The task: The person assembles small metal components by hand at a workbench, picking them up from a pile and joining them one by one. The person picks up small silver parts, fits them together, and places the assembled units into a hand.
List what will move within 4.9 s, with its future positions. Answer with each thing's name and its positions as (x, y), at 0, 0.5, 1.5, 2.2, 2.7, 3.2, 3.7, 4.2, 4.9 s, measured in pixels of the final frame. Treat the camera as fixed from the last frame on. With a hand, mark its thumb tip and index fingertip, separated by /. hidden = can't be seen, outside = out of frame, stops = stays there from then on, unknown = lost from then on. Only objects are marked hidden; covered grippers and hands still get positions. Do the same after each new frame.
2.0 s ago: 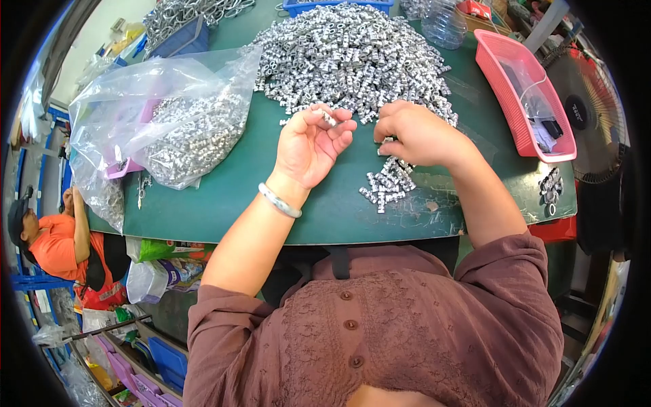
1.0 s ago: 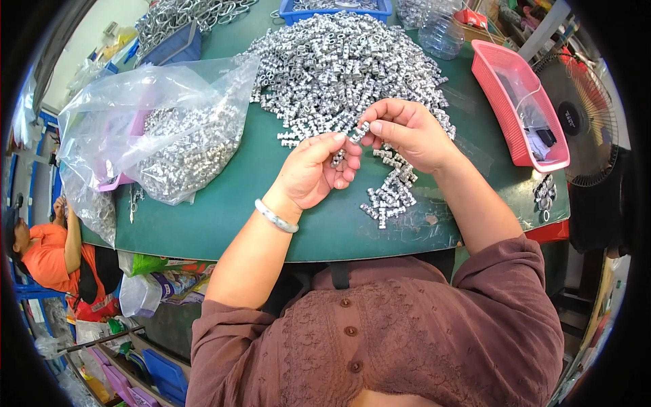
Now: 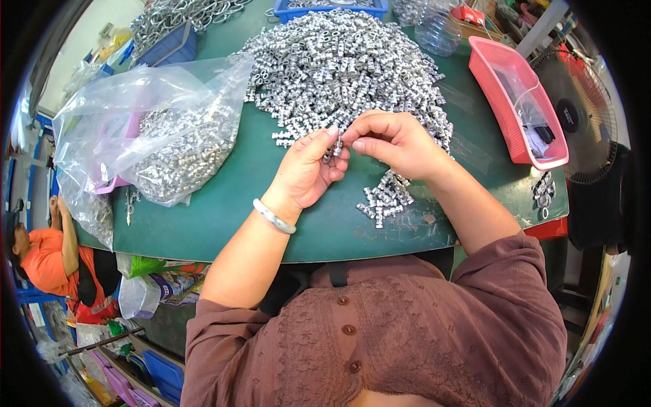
handful of silver metal parts: (332, 154) (332, 158) hidden (333, 158) (332, 157) (333, 156) (333, 160) (335, 158) (327, 168)
small silver metal part: hidden hidden hidden (376, 144) (372, 145) (361, 132) (349, 134) (342, 134) hidden
left hand: (332, 128)/(340, 141) (334, 135)/(347, 136) (344, 144)/(346, 143) (333, 134)/(342, 130) (332, 134)/(344, 132) (329, 131)/(346, 131) (338, 135)/(343, 138) (333, 136)/(342, 134) (338, 140)/(347, 140)
right hand: (359, 142)/(349, 137) (370, 150)/(370, 144) (361, 127)/(356, 128) (377, 127)/(372, 123) (375, 149)/(375, 139) (367, 123)/(361, 119) (362, 133)/(351, 124) (385, 127)/(379, 122) (381, 146)/(377, 140)

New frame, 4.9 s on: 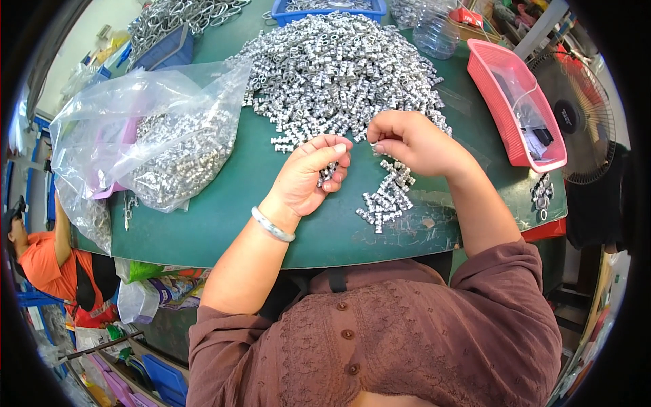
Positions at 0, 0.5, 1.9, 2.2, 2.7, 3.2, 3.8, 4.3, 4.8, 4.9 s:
handful of silver metal parts: (328, 173) (330, 176) (320, 160) (325, 169) (336, 178) (332, 174) (327, 165) (329, 174) (335, 180) (335, 179)
small silver metal part: (375, 149) (358, 145) (330, 147) hidden hidden hidden hidden hidden hidden hidden
left hand: (339, 144)/(348, 144) (349, 149)/(352, 154) (319, 133)/(324, 134) (335, 142)/(340, 137) (342, 144)/(359, 155) (342, 144)/(348, 146) (326, 136)/(341, 137) (340, 145)/(347, 145) (346, 149)/(359, 161) (347, 148)/(357, 160)
right hand: (382, 150)/(378, 144) (371, 148)/(364, 139) (383, 163)/(390, 157) (381, 160)/(385, 154) (371, 132)/(365, 129) (368, 144)/(361, 135) (389, 149)/(387, 144) (382, 145)/(378, 139) (371, 136)/(366, 132) (371, 138)/(365, 133)

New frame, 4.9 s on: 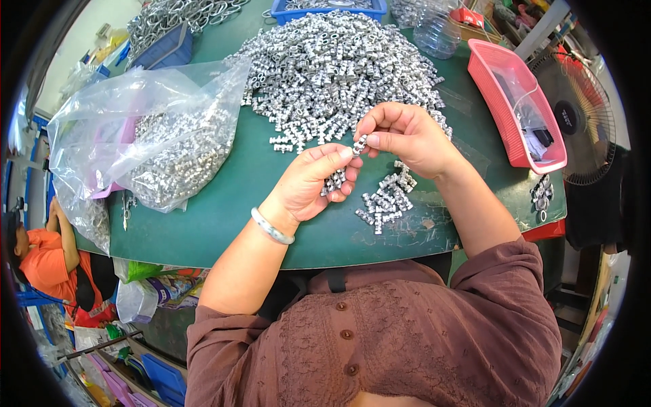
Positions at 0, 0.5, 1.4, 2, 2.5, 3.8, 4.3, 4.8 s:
handful of silver metal parts: (334, 180) (331, 178) (335, 174) (332, 170) (319, 159) (325, 162) (323, 159) (318, 158)
left hand: (345, 149)/(356, 161) (343, 146)/(349, 150) (344, 146)/(347, 150) (342, 143)/(346, 139) (313, 132)/(329, 130) (324, 134)/(333, 138) (320, 132)/(330, 137) (314, 129)/(328, 133)
right hand: (370, 138)/(364, 133) (370, 143)/(360, 123) (366, 146)/(363, 138) (361, 149)/(349, 118) (368, 149)/(368, 141) (385, 216)/(369, 192) (377, 204)/(367, 191) (375, 206)/(370, 193)

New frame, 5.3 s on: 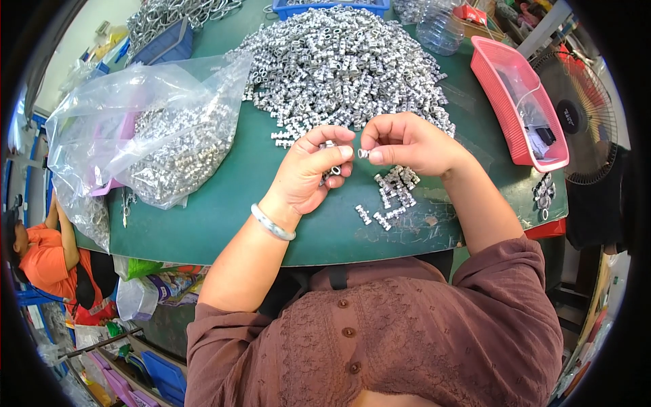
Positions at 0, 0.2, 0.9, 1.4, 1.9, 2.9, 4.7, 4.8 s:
handful of silver metal parts: (330, 166) (338, 164) (325, 155) (323, 154) (338, 171) (322, 155) stops
small silver metal part: (364, 154) (359, 153) (334, 138) hidden hidden hidden hidden hidden
small silver metal part: hidden hidden (382, 181) (372, 157) (358, 137) hidden hidden hidden
left hand: (347, 150)/(348, 137) (358, 160)/(361, 143) (324, 128)/(335, 129) (319, 127)/(333, 123) (342, 137)/(356, 146) (315, 127)/(329, 130) stops
right hand: (371, 159)/(368, 155) (370, 150)/(363, 152) (384, 194)/(382, 179) (369, 152)/(368, 147) (372, 131)/(367, 123) (373, 192)/(367, 175) (393, 173)/(390, 167) (397, 180)/(392, 171)

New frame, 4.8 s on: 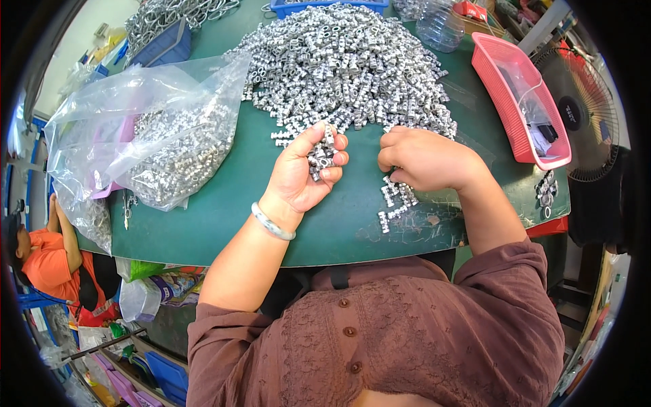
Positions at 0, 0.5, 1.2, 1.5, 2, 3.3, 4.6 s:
clear plastic bag of metal parts: (161, 133) (161, 133) (161, 133) (161, 133) (161, 133) (161, 133) (138, 118)
handful of silver metal parts: (322, 154) (328, 161) (339, 166) (336, 164) (337, 165) hidden hidden
small silver metal part: hidden (378, 159) (363, 144) (361, 146) (357, 145) hidden hidden
left hand: (318, 124)/(329, 132) (330, 138)/(339, 125) (354, 148)/(353, 145) (352, 149)/(352, 140) (342, 145)/(346, 138) (211, 121)/(187, 98) (93, 62)/(118, 86)
right hand: (399, 179)/(394, 170) (389, 160)/(378, 148) (378, 147)/(361, 121) (377, 156)/(363, 108) (378, 156)/(362, 113) (389, 131)/(382, 119) (409, 170)/(404, 157)

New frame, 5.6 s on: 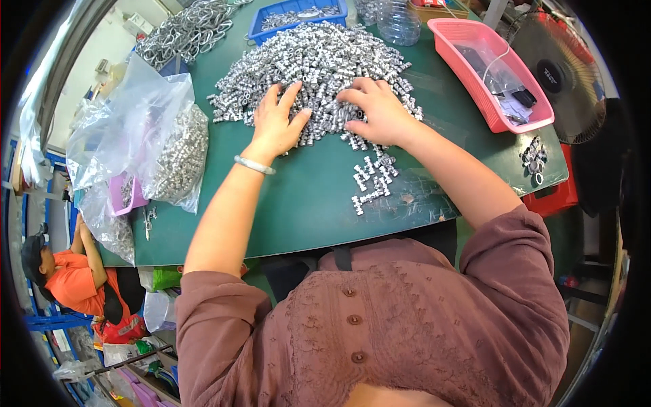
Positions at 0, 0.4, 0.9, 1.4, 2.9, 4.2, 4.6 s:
small silver metal part: hidden (357, 204) (354, 204) (355, 204) (335, 223) stops
small silver metal part: hidden hidden hidden hidden (358, 200) (347, 191) (346, 197)
left hand: (307, 112)/(300, 85) (310, 154)/(312, 131) (347, 208)/(343, 187) (350, 211)/(348, 203) (335, 200)/(340, 201) (334, 194)/(344, 194) (335, 195)/(341, 187)
right hand: (351, 125)/(341, 97) (359, 164)/(340, 146) (362, 210)/(342, 198) (363, 205)/(342, 173) (367, 204)/(369, 197) (365, 194)/(363, 187) (377, 185)/(376, 169)

